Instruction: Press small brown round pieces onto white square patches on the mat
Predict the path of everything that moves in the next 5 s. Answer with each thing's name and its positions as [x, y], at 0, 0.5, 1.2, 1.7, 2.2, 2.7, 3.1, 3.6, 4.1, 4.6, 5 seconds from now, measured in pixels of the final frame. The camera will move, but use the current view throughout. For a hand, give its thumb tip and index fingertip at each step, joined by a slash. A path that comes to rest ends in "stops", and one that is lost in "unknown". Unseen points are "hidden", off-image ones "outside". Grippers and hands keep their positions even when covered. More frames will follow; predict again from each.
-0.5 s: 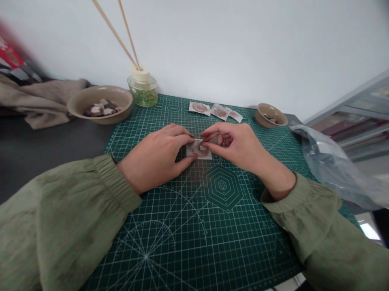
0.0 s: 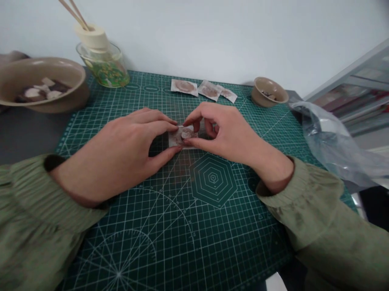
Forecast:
small brown round piece: [186, 134] [186, 136] [185, 142] [180, 138] [181, 137] [187, 135] [191, 136] [191, 139] [188, 140] [183, 140] [194, 135]
right hand: [183, 142]/[185, 132] [182, 141]/[186, 136] [180, 146]/[186, 142] [181, 142]/[183, 138] [185, 142]/[185, 139] [188, 140]/[187, 137] [187, 140]/[186, 138] [186, 142]/[186, 140] [186, 142]/[186, 140] [186, 144]/[185, 141] [188, 140]/[188, 138]

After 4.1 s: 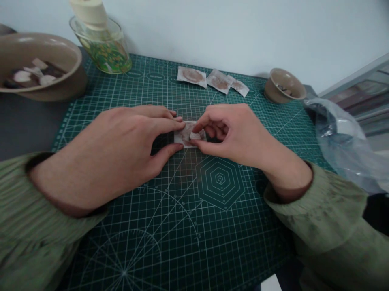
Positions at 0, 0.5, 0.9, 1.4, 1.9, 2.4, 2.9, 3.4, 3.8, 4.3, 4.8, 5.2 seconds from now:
small brown round piece: [194, 136] [190, 135] [202, 130] [197, 136] [186, 133] [198, 118] [199, 118] [200, 116] [200, 117] [200, 118] [205, 118] [193, 131]
white square patch with brown smudge: [189, 134] [187, 134] [192, 135] [190, 135] [187, 133] [193, 127] [193, 127] [193, 127] [193, 127] [193, 127] [193, 127] [192, 131]
left hand: [180, 138]/[186, 128] [180, 139]/[187, 127] [181, 138]/[186, 127] [181, 139]/[185, 127] [180, 139]/[185, 125] [198, 124]/[195, 116] [193, 122]/[191, 116] [191, 120]/[194, 115] [191, 124]/[194, 116] [191, 123]/[194, 115] [183, 131]/[188, 121] [183, 140]/[189, 131]
right hand: [193, 138]/[192, 136] [193, 140]/[192, 137] [195, 136]/[195, 133] [193, 138]/[193, 135] [188, 137]/[191, 132] [192, 150]/[201, 114] [194, 149]/[202, 108] [197, 154]/[203, 109] [197, 152]/[201, 111] [196, 152]/[203, 110] [193, 132]/[194, 118] [189, 139]/[191, 130]

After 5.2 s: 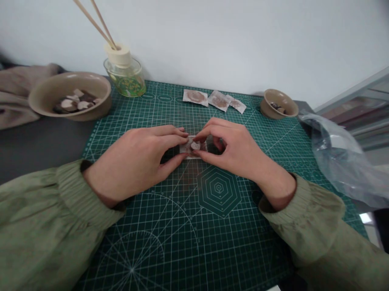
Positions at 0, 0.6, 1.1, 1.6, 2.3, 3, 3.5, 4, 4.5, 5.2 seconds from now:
small brown round piece: [195, 145] [196, 145] [197, 149] [191, 146] [201, 145] [189, 147] [190, 143] [199, 144] [198, 137] [198, 138]
left hand: [186, 153]/[191, 145] [188, 155]/[189, 143] [189, 152]/[189, 143] [187, 154]/[188, 141] [189, 154]/[190, 143] [184, 154]/[189, 144] [185, 155]/[190, 143] [185, 156]/[190, 145] [194, 144]/[196, 135] [194, 140]/[194, 138]
right hand: [192, 152]/[193, 144] [196, 149]/[195, 145] [195, 151]/[195, 148] [192, 150]/[193, 147] [192, 149]/[195, 147] [192, 150]/[193, 147] [193, 150]/[194, 149] [194, 150]/[194, 148] [190, 158]/[200, 136] [192, 163]/[201, 134]

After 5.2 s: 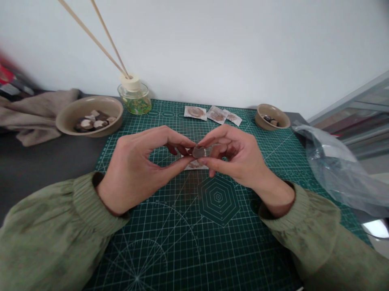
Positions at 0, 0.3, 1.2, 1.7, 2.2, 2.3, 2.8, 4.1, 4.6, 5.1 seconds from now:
left hand: [195, 154]/[194, 151] [195, 154]/[195, 152] [195, 154]/[194, 151] [195, 155]/[194, 152] [195, 154]/[194, 151] [194, 154]/[194, 151] [187, 165]/[193, 156] [192, 166]/[192, 155] stops
right hand: [193, 174]/[200, 148] [193, 174]/[201, 149] [194, 173]/[200, 148] [194, 173]/[200, 148] [194, 171]/[200, 147] [194, 171]/[199, 147] [197, 162]/[194, 155] [193, 161]/[193, 157] stops

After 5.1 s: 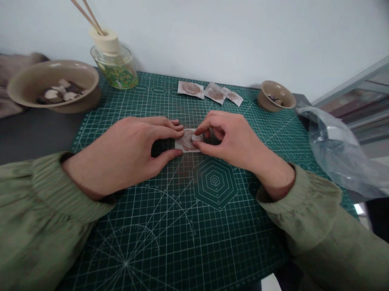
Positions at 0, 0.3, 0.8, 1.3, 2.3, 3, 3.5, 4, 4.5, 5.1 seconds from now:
small brown round piece: [196, 137] [195, 135] [198, 135] [204, 110] [199, 116] [192, 134] [195, 137] [191, 139] [184, 140] [187, 127]
white square patch with brown smudge: [188, 141] [189, 140] [189, 140] [187, 138] [185, 130] [187, 136] [188, 138] [186, 138] [184, 136] [183, 129]
left hand: [183, 148]/[185, 136] [183, 149]/[185, 136] [182, 148]/[185, 139] [182, 133]/[174, 128] [172, 153]/[175, 136] [169, 157]/[190, 138] [171, 155]/[187, 136] [172, 157]/[187, 139] [172, 154]/[187, 140] [180, 146]/[182, 130]
right hand: [188, 142]/[189, 138] [189, 142]/[190, 139] [190, 141]/[191, 137] [200, 114]/[202, 112] [196, 122]/[199, 119] [189, 138]/[190, 136] [189, 141]/[191, 138] [187, 141]/[190, 138] [187, 143]/[190, 140] [175, 147]/[191, 128]

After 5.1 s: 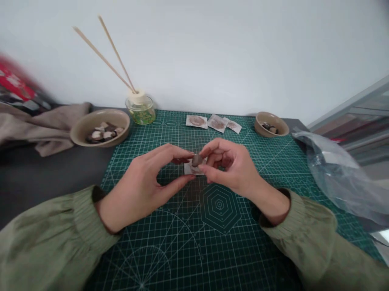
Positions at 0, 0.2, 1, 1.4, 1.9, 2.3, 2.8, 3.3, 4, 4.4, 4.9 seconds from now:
small brown round piece: [197, 160] [194, 167] [194, 169] stops
left hand: [192, 175]/[193, 161] [192, 172]/[191, 167] [188, 172]/[189, 169] [188, 173]/[190, 169] [188, 172]/[191, 169] [188, 173]/[193, 169] [191, 175]/[193, 171] [192, 167]/[192, 168] [195, 180]/[194, 171] [194, 184]/[193, 171] [196, 187]/[194, 170]
right hand: [189, 178]/[200, 160] [188, 189]/[196, 165] [191, 191]/[198, 165] [193, 186]/[196, 167] [192, 188]/[197, 168] [190, 194]/[196, 167] [191, 196]/[196, 167] [189, 193]/[194, 170] stops

